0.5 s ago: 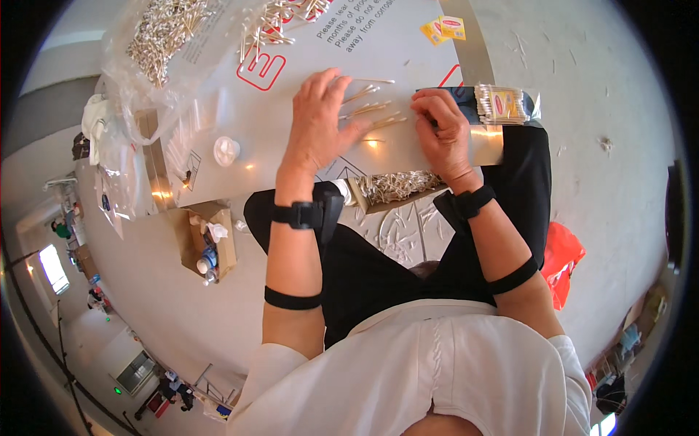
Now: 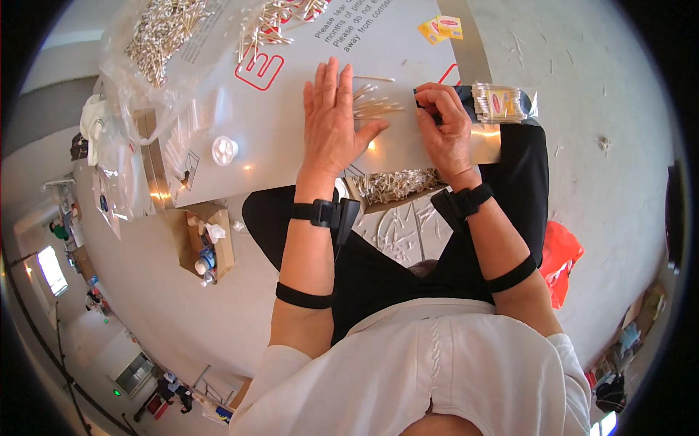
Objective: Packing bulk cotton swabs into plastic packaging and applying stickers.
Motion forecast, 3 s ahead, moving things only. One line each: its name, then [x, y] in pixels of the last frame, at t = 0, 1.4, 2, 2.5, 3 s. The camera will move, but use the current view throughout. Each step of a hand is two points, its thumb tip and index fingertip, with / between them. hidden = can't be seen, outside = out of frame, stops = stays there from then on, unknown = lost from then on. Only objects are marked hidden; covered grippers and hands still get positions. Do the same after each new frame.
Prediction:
small bunch of wooden cotton swabs: [370, 105] [393, 105] [403, 96] [406, 99] [395, 110]
left hand: [380, 112]/[352, 73] [375, 82]/[382, 54] [415, 114]/[382, 70] [418, 127]/[389, 80] [364, 95]/[344, 70]

